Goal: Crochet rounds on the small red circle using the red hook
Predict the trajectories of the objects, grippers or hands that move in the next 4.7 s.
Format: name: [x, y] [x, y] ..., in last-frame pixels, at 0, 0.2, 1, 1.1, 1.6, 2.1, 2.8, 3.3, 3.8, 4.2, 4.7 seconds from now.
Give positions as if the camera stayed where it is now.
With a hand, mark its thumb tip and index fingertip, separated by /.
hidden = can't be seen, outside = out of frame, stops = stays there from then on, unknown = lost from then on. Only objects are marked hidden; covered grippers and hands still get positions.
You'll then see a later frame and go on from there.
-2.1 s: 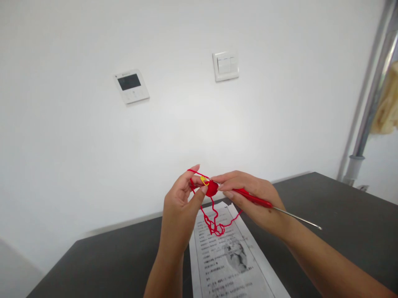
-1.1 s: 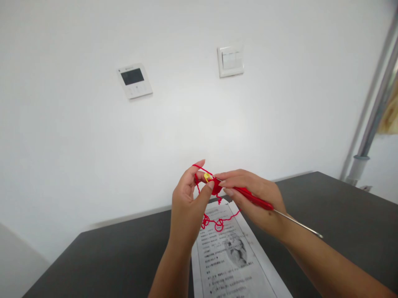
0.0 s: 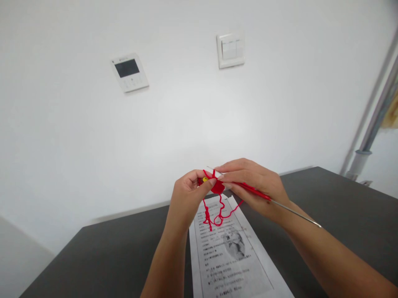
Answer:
red-handled crochet hook: [252, 190] [249, 189] [219, 234] [222, 242] stops
small red crocheted circle: [217, 186] [209, 184] [195, 175] [196, 176] [214, 181] [227, 172] [213, 170] [219, 177] [217, 179] [219, 182] [220, 181]
yellow stitch marker: [205, 180] [197, 178] [201, 178] [202, 178] [204, 177] [219, 164] [208, 167] [217, 172] [226, 176] [228, 178] [229, 174]
left hand: [217, 178]/[215, 177] [209, 176]/[207, 179] [195, 169]/[192, 169] [196, 170]/[194, 170] [205, 168]/[208, 176] [190, 168]/[186, 165] [204, 173]/[209, 171] [218, 177]/[225, 173] [216, 180]/[219, 177] [219, 180]/[223, 183] [221, 180]/[224, 181]
right hand: [226, 183]/[216, 181] [225, 184]/[214, 184] [219, 226]/[218, 235] [216, 214]/[212, 220] [215, 179]/[213, 170] [226, 173]/[227, 168] [214, 179]/[213, 179] [224, 170]/[229, 183] [227, 170]/[230, 184] [226, 170]/[231, 185] [226, 169]/[234, 183]

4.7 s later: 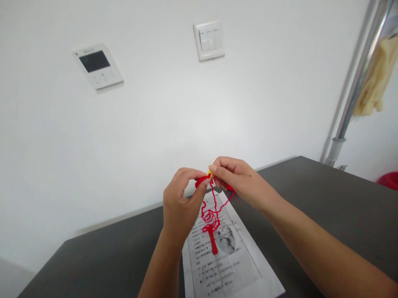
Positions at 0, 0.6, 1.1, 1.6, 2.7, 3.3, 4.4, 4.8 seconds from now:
red-handled crochet hook: [212, 240] [212, 240] [212, 240] [212, 240] [212, 240] [212, 240] [238, 168] [230, 176]
small red crocheted circle: [202, 180] [200, 178] [200, 179] [203, 181] [182, 172] [175, 172] [177, 173] [183, 175]
yellow stitch marker: [210, 172] [207, 170] [207, 170] [210, 172] [219, 191] hidden [226, 222] [226, 222]
left hand: [204, 178]/[207, 180] [200, 178]/[205, 179] [200, 178]/[205, 179] [203, 180]/[209, 183] [181, 171]/[181, 171] [174, 169]/[173, 168] [176, 169]/[174, 169] [182, 170]/[181, 170]
right hand: [207, 167]/[217, 181] [208, 172]/[211, 178] [207, 174]/[211, 182] [213, 177]/[217, 183] [225, 192]/[226, 198] [224, 221]/[220, 222] [222, 158]/[225, 171] [216, 167]/[215, 175]

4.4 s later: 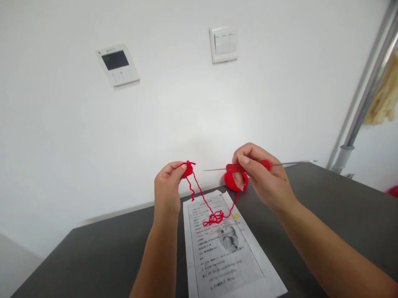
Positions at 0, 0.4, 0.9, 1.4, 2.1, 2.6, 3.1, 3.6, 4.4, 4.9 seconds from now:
red-handled crochet hook: [249, 166] [241, 173] [241, 176] [241, 180] [233, 199] [234, 184] [245, 168] [242, 172] stops
small red crocheted circle: [187, 169] [194, 171] [198, 172] [198, 171] [196, 170] [207, 173] [213, 172] [218, 185] [228, 191] [224, 189]
left hand: [187, 165]/[185, 165] [194, 166]/[192, 166] [198, 166]/[195, 165] [197, 165]/[195, 163] [195, 164]/[192, 163] [206, 167]/[202, 168] [199, 166]/[199, 161] [201, 169]/[201, 172] [209, 177]/[209, 171] [164, 166]/[168, 161]
right hand: [234, 156]/[236, 168] [228, 165]/[227, 172] [226, 173]/[218, 170] [223, 177]/[216, 171] [215, 188]/[207, 184] [216, 178]/[212, 174] [222, 166]/[220, 166] [225, 171]/[223, 176] [231, 172]/[229, 180] [226, 171]/[225, 179]

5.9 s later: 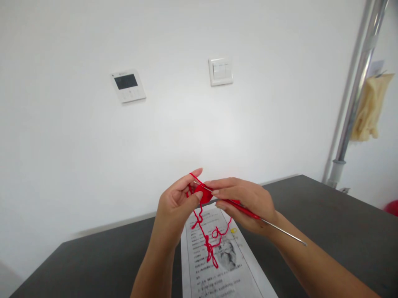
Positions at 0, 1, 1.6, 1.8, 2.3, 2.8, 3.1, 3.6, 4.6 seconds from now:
red-handled crochet hook: [241, 209] [231, 218] [234, 212] [239, 196] [237, 218] [233, 217] [248, 210] [240, 223] [241, 194]
small red crocheted circle: [204, 195] [207, 191] [199, 190] [197, 191] [200, 196] [206, 191] [213, 201] [207, 201] [196, 196]
left hand: [205, 189]/[201, 170] [207, 185]/[200, 167] [196, 185]/[197, 168] [194, 186]/[198, 169] [199, 188]/[200, 170] [211, 186]/[204, 168] [214, 194]/[207, 169] [210, 191]/[204, 170] [196, 188]/[198, 179]
right hand: [217, 206]/[211, 201] [212, 204]/[208, 199] [213, 203]/[205, 202] [217, 190]/[211, 190] [215, 205]/[207, 205] [215, 207]/[210, 200] [217, 202]/[215, 204] [217, 207]/[211, 207] [218, 196]/[213, 195]

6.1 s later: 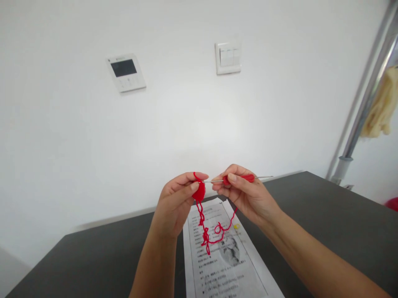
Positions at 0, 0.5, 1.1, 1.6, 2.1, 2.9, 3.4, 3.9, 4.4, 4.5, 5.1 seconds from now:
red-handled crochet hook: [239, 179] [239, 186] [243, 189] [245, 192] [252, 198] [258, 198] [251, 183] [256, 181] [254, 180] [253, 180] [244, 188]
small red crocheted circle: [199, 191] [200, 197] [197, 205] [195, 201] [191, 204] [190, 201] [194, 201] [200, 196] [200, 193] [199, 194] [198, 200]
left hand: [203, 182]/[205, 177] [206, 189]/[208, 174] [205, 199]/[217, 178] [202, 193]/[214, 174] [197, 195]/[213, 180] [197, 195]/[211, 184] [202, 194]/[216, 184] [206, 193]/[214, 182] [206, 187]/[207, 175] [206, 188]/[206, 173] [201, 192]/[209, 180]
right hand: [227, 174]/[227, 179] [223, 186]/[224, 186] [229, 189]/[227, 189] [233, 192]/[230, 190] [234, 202]/[233, 198] [235, 202]/[232, 203] [237, 186]/[236, 188] [241, 183]/[239, 185] [238, 178]/[239, 183] [239, 179]/[238, 182] [230, 187]/[230, 188]

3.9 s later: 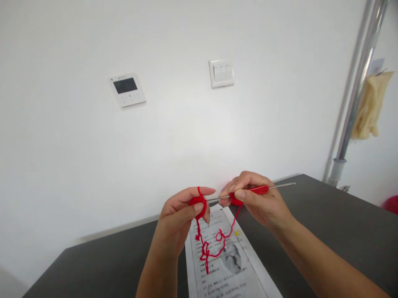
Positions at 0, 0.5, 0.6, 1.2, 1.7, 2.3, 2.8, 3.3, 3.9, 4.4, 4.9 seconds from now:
red-handled crochet hook: [249, 192] [247, 191] [247, 191] [239, 198] [257, 216] [257, 209] [258, 208] [256, 189] [241, 187] [237, 192] [239, 191]
small red crocheted circle: [199, 207] [199, 204] [199, 205] [197, 210] [191, 211] [192, 211] [192, 210] [203, 211] [202, 206] [204, 203] [200, 202]
left hand: [205, 203]/[212, 192] [205, 198]/[206, 186] [205, 199]/[205, 184] [200, 203]/[207, 192] [196, 201]/[205, 194] [197, 205]/[205, 200] [198, 205]/[208, 201] [210, 207]/[214, 200] [209, 200]/[208, 199] [207, 197]/[209, 194] [205, 194]/[202, 183]
right hand: [235, 194]/[235, 195] [233, 189]/[234, 193] [233, 190]/[234, 193] [226, 198]/[226, 198] [232, 220]/[226, 216] [233, 213]/[233, 210] [237, 216]/[232, 214] [239, 188]/[241, 195] [230, 181]/[233, 190] [230, 184]/[226, 186] [227, 185]/[226, 190]

